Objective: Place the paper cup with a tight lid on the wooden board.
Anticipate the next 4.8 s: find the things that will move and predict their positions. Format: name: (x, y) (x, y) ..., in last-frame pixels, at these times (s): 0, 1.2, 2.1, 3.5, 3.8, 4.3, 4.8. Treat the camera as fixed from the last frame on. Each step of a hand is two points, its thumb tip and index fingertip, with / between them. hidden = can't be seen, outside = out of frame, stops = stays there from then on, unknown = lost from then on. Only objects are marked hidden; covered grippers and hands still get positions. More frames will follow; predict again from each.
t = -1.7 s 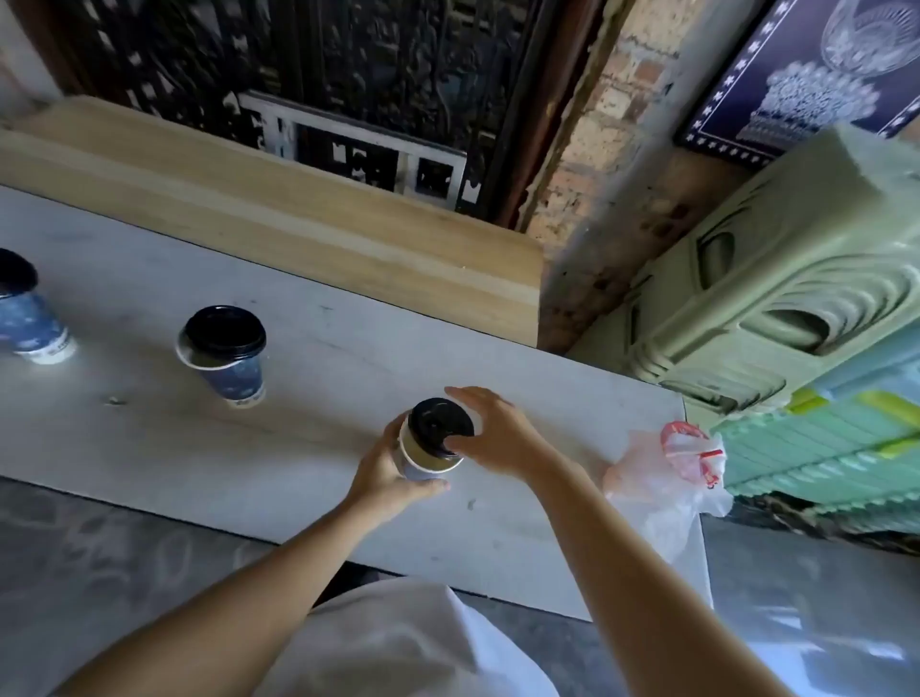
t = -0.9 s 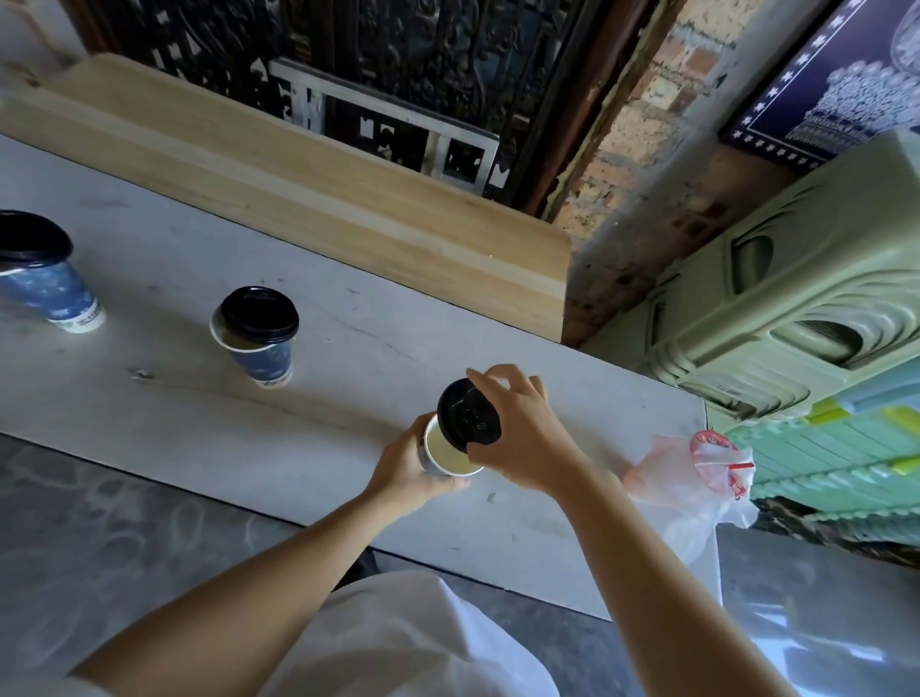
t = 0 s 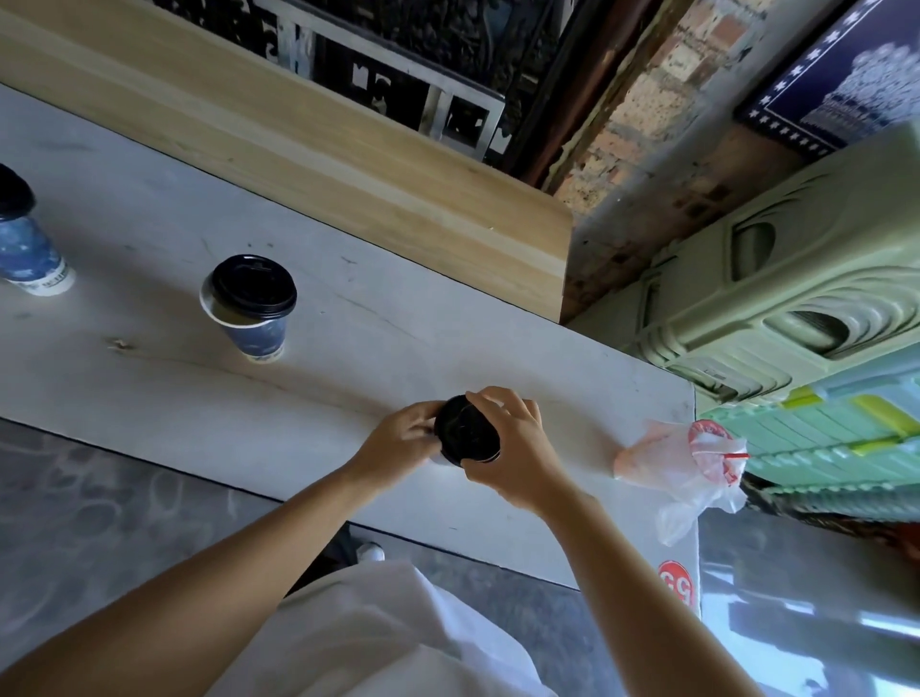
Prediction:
blue paper cup: (450, 447) (464, 449) (462, 456) (461, 459) (460, 455) (460, 455) (460, 465)
left hand: (455, 439)/(461, 408) (443, 399)/(458, 407) (434, 410)/(434, 430) (436, 406)/(435, 426) (439, 404)/(447, 417) (443, 404)/(464, 400) (440, 408)/(444, 428)
right hand: (473, 457)/(467, 393) (507, 423)/(488, 427) (507, 439)/(483, 430) (504, 439)/(489, 432) (505, 440)/(485, 426) (506, 441)/(486, 425) (508, 444)/(487, 439)

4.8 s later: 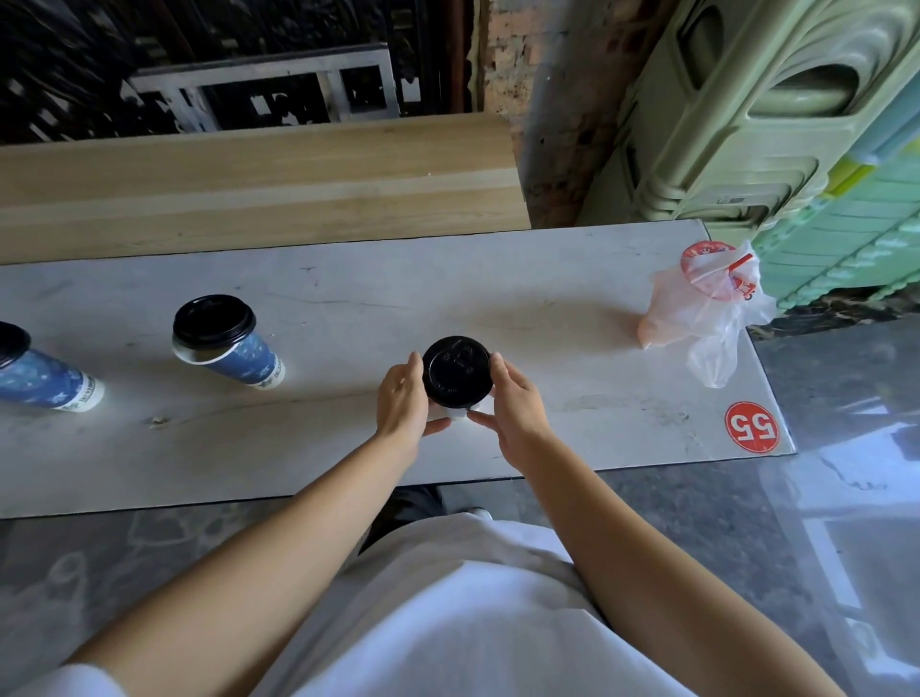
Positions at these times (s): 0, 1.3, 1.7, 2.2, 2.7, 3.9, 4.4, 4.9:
blue paper cup: (456, 394) (445, 391) (455, 325) (425, 210) (421, 204) (422, 211) (412, 204) (418, 198)
black plastic lid: (457, 372) (452, 360) (444, 284) (423, 167) (413, 165) stops
left hand: (415, 352)/(430, 369) (415, 337)/(445, 349) (396, 358)/(364, 338) (393, 354)/(360, 333) (391, 350)/(360, 329) (391, 349)/(363, 331) (387, 351)/(367, 337) (356, 465)/(346, 421)
right hand: (492, 356)/(468, 359) (442, 390)/(433, 329) (427, 297)/(422, 255) (400, 185)/(402, 142) (394, 182)/(397, 145) (404, 188)/(396, 153) (406, 187)/(392, 138) (425, 383)/(423, 360)

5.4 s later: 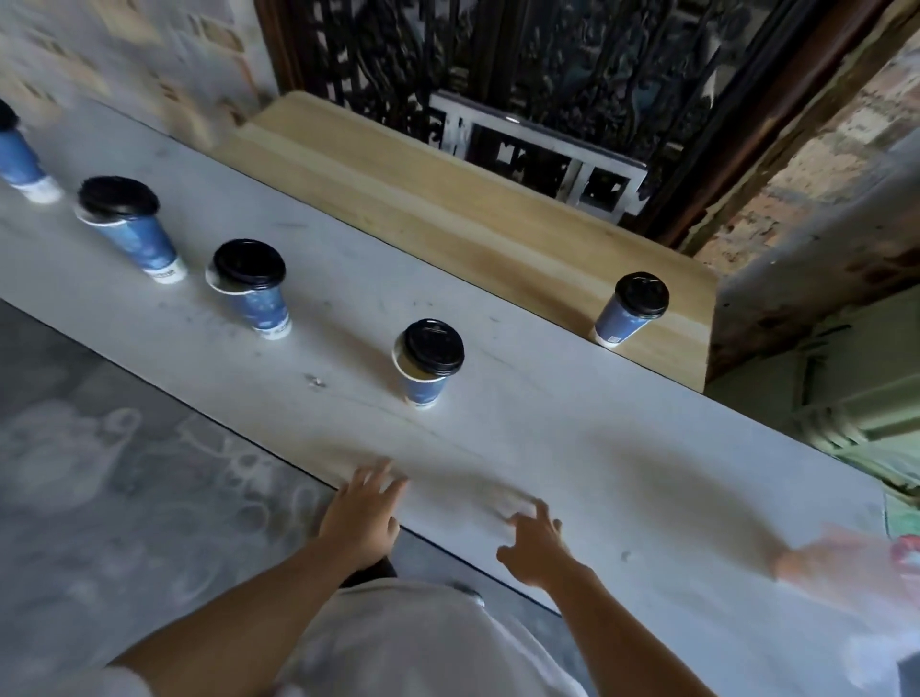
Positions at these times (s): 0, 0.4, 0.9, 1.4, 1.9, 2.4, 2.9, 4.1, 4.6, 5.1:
black plastic lid: (433, 346) (433, 346) (433, 346) (431, 345) (436, 350) (432, 339) (421, 357) (431, 366) stops
left hand: (378, 548)/(394, 507) (330, 441)/(341, 414) (387, 405)/(387, 366) (410, 392)/(424, 324) (423, 400)/(437, 343) (423, 398)/(431, 347) (425, 401)/(431, 350) (414, 328)/(423, 348) (413, 326)/(427, 339) (396, 341)/(404, 347)
right hand: (503, 544)/(512, 524) (413, 478)/(429, 476) (455, 419)/(462, 413) (433, 319)/(469, 293) (420, 352)/(442, 318) (422, 347)/(434, 305) (414, 361)/(418, 321) (455, 366)/(435, 360) (463, 367)/(447, 360) (451, 364)/(440, 357)

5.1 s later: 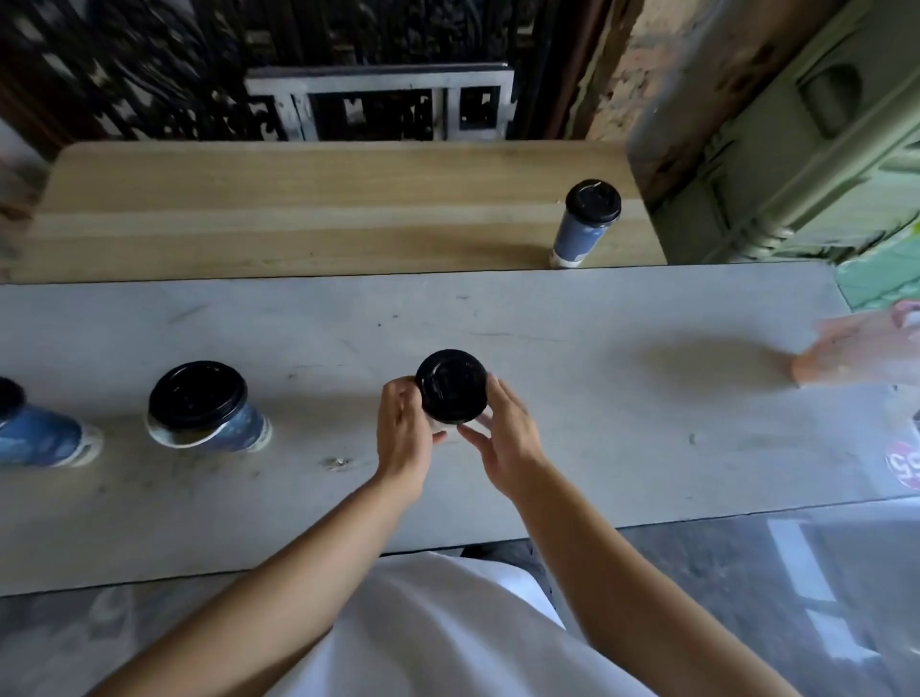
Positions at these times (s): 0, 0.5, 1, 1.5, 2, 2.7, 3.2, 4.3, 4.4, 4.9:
blue paper cup: (448, 404) (444, 409) (444, 400) (449, 401) (456, 399) (466, 398) (504, 360) (458, 160) (462, 162) (479, 185)
black plastic lid: (451, 385) (449, 393) (448, 381) (450, 377) (455, 385) (453, 378) (463, 353) (450, 226) (453, 230) (463, 248)
left hand: (413, 384)/(424, 385) (411, 365)/(427, 373) (406, 371)/(431, 369) (407, 349)/(418, 370) (413, 359)/(425, 370) (409, 368)/(423, 381) (435, 365)/(472, 373) (442, 438)/(395, 432) stops
right hand: (482, 375)/(462, 372) (487, 374)/(463, 375) (484, 363)/(466, 372) (485, 359)/(465, 369) (489, 372)/(474, 387) (498, 362)/(471, 361) (503, 384)/(482, 325) (476, 187)/(429, 180) (479, 192)/(430, 186) (480, 202)/(445, 201)

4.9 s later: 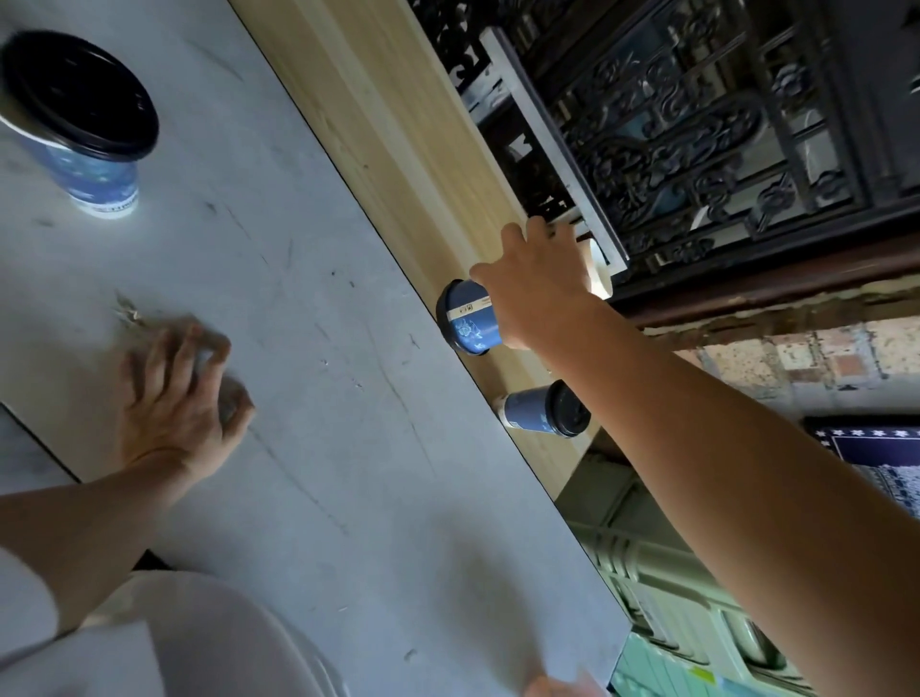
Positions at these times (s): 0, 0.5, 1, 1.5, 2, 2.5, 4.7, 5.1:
blue paper cup: (535, 410) (535, 410) (535, 410) (535, 410) (535, 410) hidden (558, 398) (599, 387)
black plastic lid: (569, 407) (569, 407) (569, 407) (569, 407) (569, 407) (569, 407) (594, 386) (535, 386)
blue paper cup: (526, 296) (527, 288) (529, 297) (522, 301) (476, 302) (473, 292) (467, 297) (467, 297)
black plastic lid: (459, 316) (461, 313) (464, 320) (457, 322) (431, 273) (498, 267) (494, 285) (494, 285)
right hand: (511, 307)/(492, 271) (509, 298)/(491, 267) (516, 306)/(500, 274) (512, 314)/(490, 279) (459, 324)/(473, 268) (455, 287)/(503, 292) (536, 376)/(579, 375) (574, 424)/(571, 358)

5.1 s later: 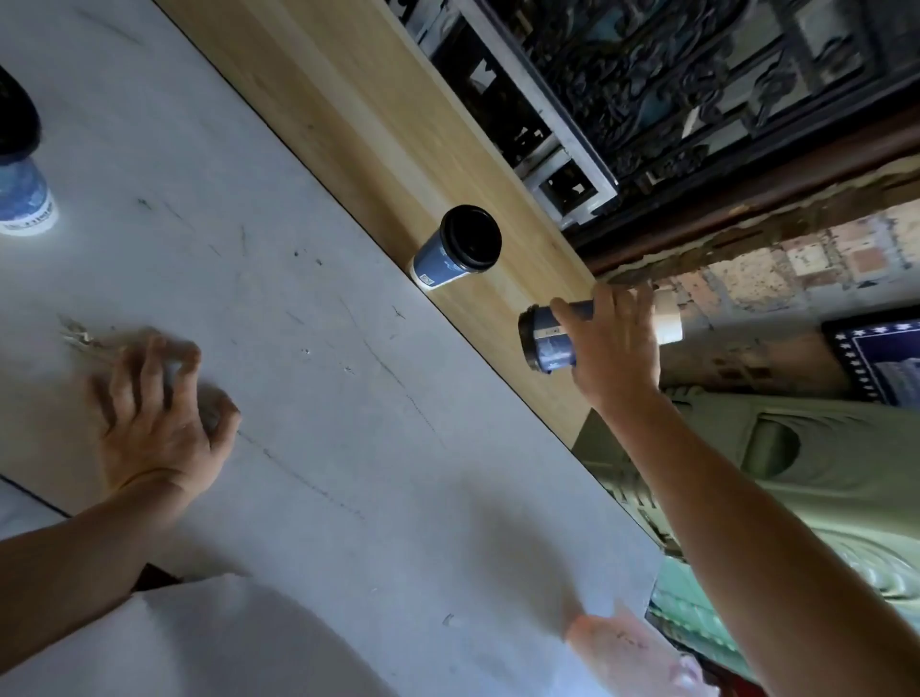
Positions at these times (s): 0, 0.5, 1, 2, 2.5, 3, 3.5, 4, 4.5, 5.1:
blue paper cup: (601, 329) (632, 279) (610, 292) (596, 340) (571, 358) (584, 351) (533, 345) (531, 340) (523, 344) (523, 344)
black plastic lid: (533, 339) (554, 307) (535, 317) (522, 355) (507, 381) (589, 302) (569, 335) (569, 330) (554, 335) (554, 335)
left hand: (230, 412)/(187, 358) (231, 412)/(191, 359) (229, 412)/(193, 359) (351, 458)/(338, 412) (370, 456)/(342, 408) (370, 454)/(340, 405) (370, 449)/(339, 404) (369, 448)/(338, 405) (369, 447)/(340, 403) (333, 496)/(336, 438)
right hand: (579, 373)/(567, 304) (591, 322)/(585, 268) (570, 337)/(569, 283) (560, 381)/(556, 323) (547, 392)/(539, 347) (556, 355)/(594, 315) (516, 352)/(551, 335) (518, 349)/(554, 331) (493, 372)/(529, 356) (369, 576)/(402, 508)

